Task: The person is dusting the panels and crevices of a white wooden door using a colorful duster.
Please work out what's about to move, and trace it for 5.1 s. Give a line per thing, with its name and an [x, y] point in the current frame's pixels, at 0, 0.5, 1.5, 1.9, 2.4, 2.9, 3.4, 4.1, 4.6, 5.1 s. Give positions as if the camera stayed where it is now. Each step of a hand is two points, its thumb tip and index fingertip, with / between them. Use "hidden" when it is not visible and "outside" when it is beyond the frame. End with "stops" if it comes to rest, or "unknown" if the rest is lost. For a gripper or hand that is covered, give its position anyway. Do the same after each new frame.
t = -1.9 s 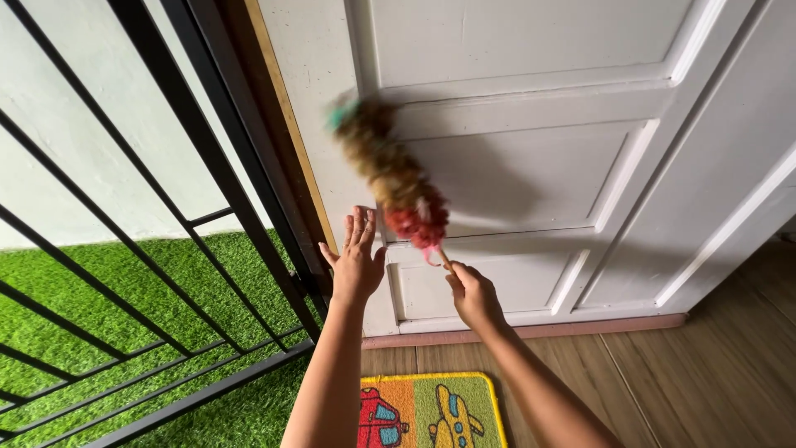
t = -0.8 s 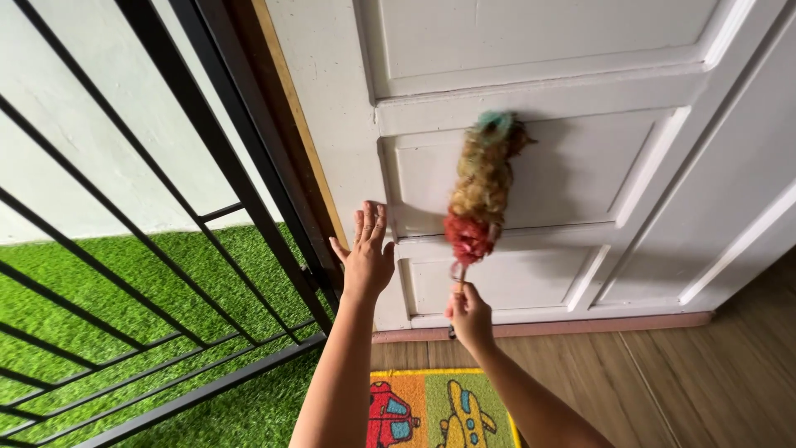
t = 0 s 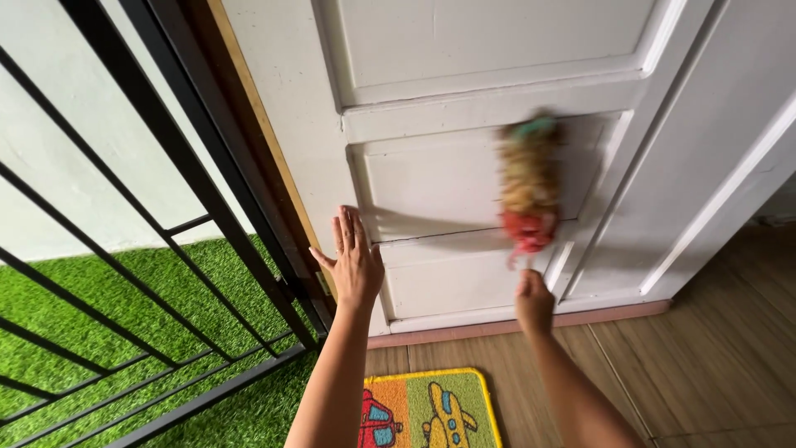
multicolored feather duster: [530, 199] [576, 224] [564, 193] [532, 202] [496, 205] [387, 221] [431, 245] [443, 202] [457, 250] [572, 245]
left hand: [374, 244]/[354, 210] [374, 244]/[352, 209] [372, 246]/[356, 211] [372, 246]/[356, 211] [367, 248]/[357, 211] [357, 256]/[356, 221] [352, 242]/[351, 216] [349, 242]/[353, 218] [350, 241]/[353, 218] [385, 237]/[380, 213]
right hand: [523, 274]/[521, 271] [542, 299]/[538, 301] [527, 254]/[526, 243] [521, 256]/[518, 252] [473, 264]/[474, 255] [399, 276]/[393, 268] [472, 274]/[471, 281] [518, 234]/[503, 219] [524, 254]/[510, 248] [650, 270]/[632, 251]

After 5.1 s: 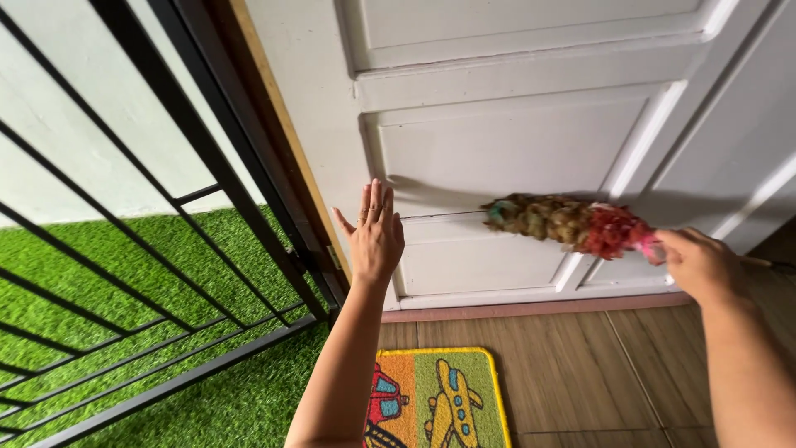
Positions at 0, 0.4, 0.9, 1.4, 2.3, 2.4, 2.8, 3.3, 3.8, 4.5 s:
multicolored feather duster: [590, 227] [647, 231] [687, 216] [745, 166] [715, 172] [697, 183] [669, 249] [675, 166] [524, 179] [621, 174]
left hand: [393, 214]/[388, 189] [409, 218]/[400, 187] [414, 220]/[403, 187] [414, 221]/[406, 187] [415, 224]/[407, 192] [416, 225]/[408, 191] [415, 226]/[408, 193] [404, 212]/[401, 198] [365, 222]/[342, 182] [360, 230]/[352, 193]
right hand: [672, 255]/[654, 234] [740, 257]/[729, 245] outside/[795, 225] outside [787, 256]/[784, 244] [755, 256]/[752, 252] [752, 290]/[756, 298] [681, 245]/[680, 241] [496, 247]/[495, 244] [573, 240]/[577, 240]

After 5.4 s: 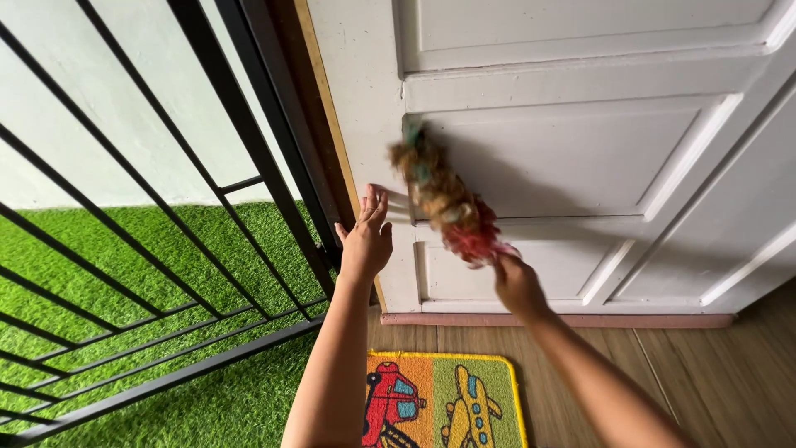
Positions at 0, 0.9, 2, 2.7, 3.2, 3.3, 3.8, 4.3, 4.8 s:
multicolored feather duster: [455, 214] [656, 254] [547, 193] [503, 212] [503, 203] [507, 165] [511, 172] [547, 172] [553, 194]
left hand: [385, 227]/[386, 192] [393, 228]/[383, 190] [395, 233]/[385, 191] [396, 234]/[384, 192] [395, 235]/[385, 192] [396, 234]/[385, 191] [394, 234]/[383, 191] [393, 234]/[383, 191] [432, 233]/[427, 189]
right hand: [491, 257]/[482, 253] [739, 296]/[732, 285] [616, 229]/[611, 224] [591, 224]/[574, 217] [602, 216]/[582, 205] [602, 210]/[586, 202] [610, 212]/[591, 205] [632, 223]/[617, 213] [648, 230]/[625, 220]

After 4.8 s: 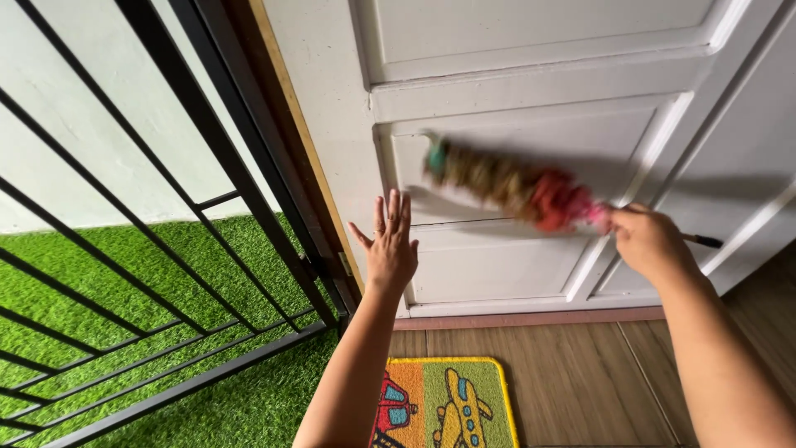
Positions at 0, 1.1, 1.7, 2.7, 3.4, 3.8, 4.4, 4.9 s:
multicolored feather duster: [530, 194] [582, 216] [633, 171] [659, 188] [666, 204] [654, 233] [671, 242] [706, 183]
left hand: [414, 238]/[406, 195] [417, 246]/[409, 205] [430, 254]/[422, 207] stops
right hand: [621, 225]/[599, 217] [675, 239]/[661, 227] [710, 234]/[698, 227] [740, 250]/[728, 237] [765, 241]/[752, 231] [764, 264]/[752, 246] [778, 284]/[758, 260] [764, 262]/[755, 262]

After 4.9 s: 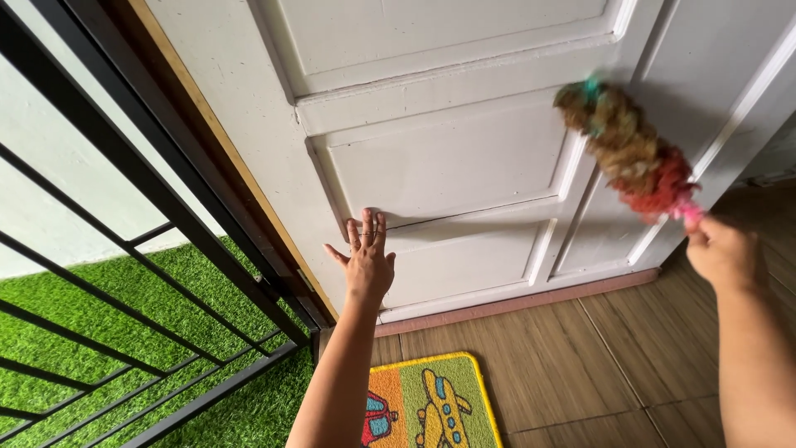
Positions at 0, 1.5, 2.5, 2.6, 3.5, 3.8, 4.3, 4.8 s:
multicolored feather duster: [639, 161] [414, 250] [612, 249] [626, 248] [425, 267] [437, 311] [427, 263] [434, 313]
left hand: [391, 254]/[380, 214] [325, 239]/[323, 206] [348, 263]/[336, 223] [348, 263]/[333, 222] [329, 277]/[332, 223] [326, 275]/[334, 224] [342, 270]/[337, 226] [357, 269]/[330, 233]
right hand: [697, 227]/[690, 229] [490, 249]/[476, 245] [699, 283]/[687, 259] [716, 276]/[705, 259] [493, 264]/[478, 261] [485, 295]/[487, 297] [482, 260]/[481, 259] [483, 301]/[476, 303]

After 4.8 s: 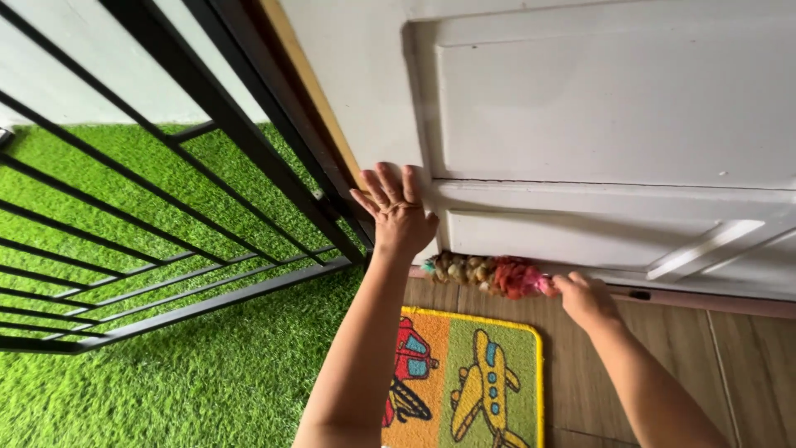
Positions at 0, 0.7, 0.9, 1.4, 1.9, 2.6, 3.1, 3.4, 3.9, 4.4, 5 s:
multicolored feather duster: [500, 275] [629, 286] [686, 294] [778, 281] [747, 283] outside [693, 250] [766, 314] outside [594, 324] [521, 276]
left hand: [427, 211]/[406, 162] [434, 228]/[392, 165] [461, 222]/[437, 159] [514, 218]/[512, 152] [517, 221]/[507, 155] [517, 218]/[507, 152] [517, 219]/[508, 154] [519, 222]/[505, 155] [526, 221]/[513, 151] [521, 231]/[515, 153] [544, 301]/[544, 290]
right hand: [566, 281]/[554, 280] [710, 321]/[702, 313] [781, 339]/[774, 335] outside outside outside [725, 328]/[719, 324] [760, 404]/[766, 389] [760, 356]/[746, 337] [571, 365]/[568, 374] [528, 298]/[547, 297]

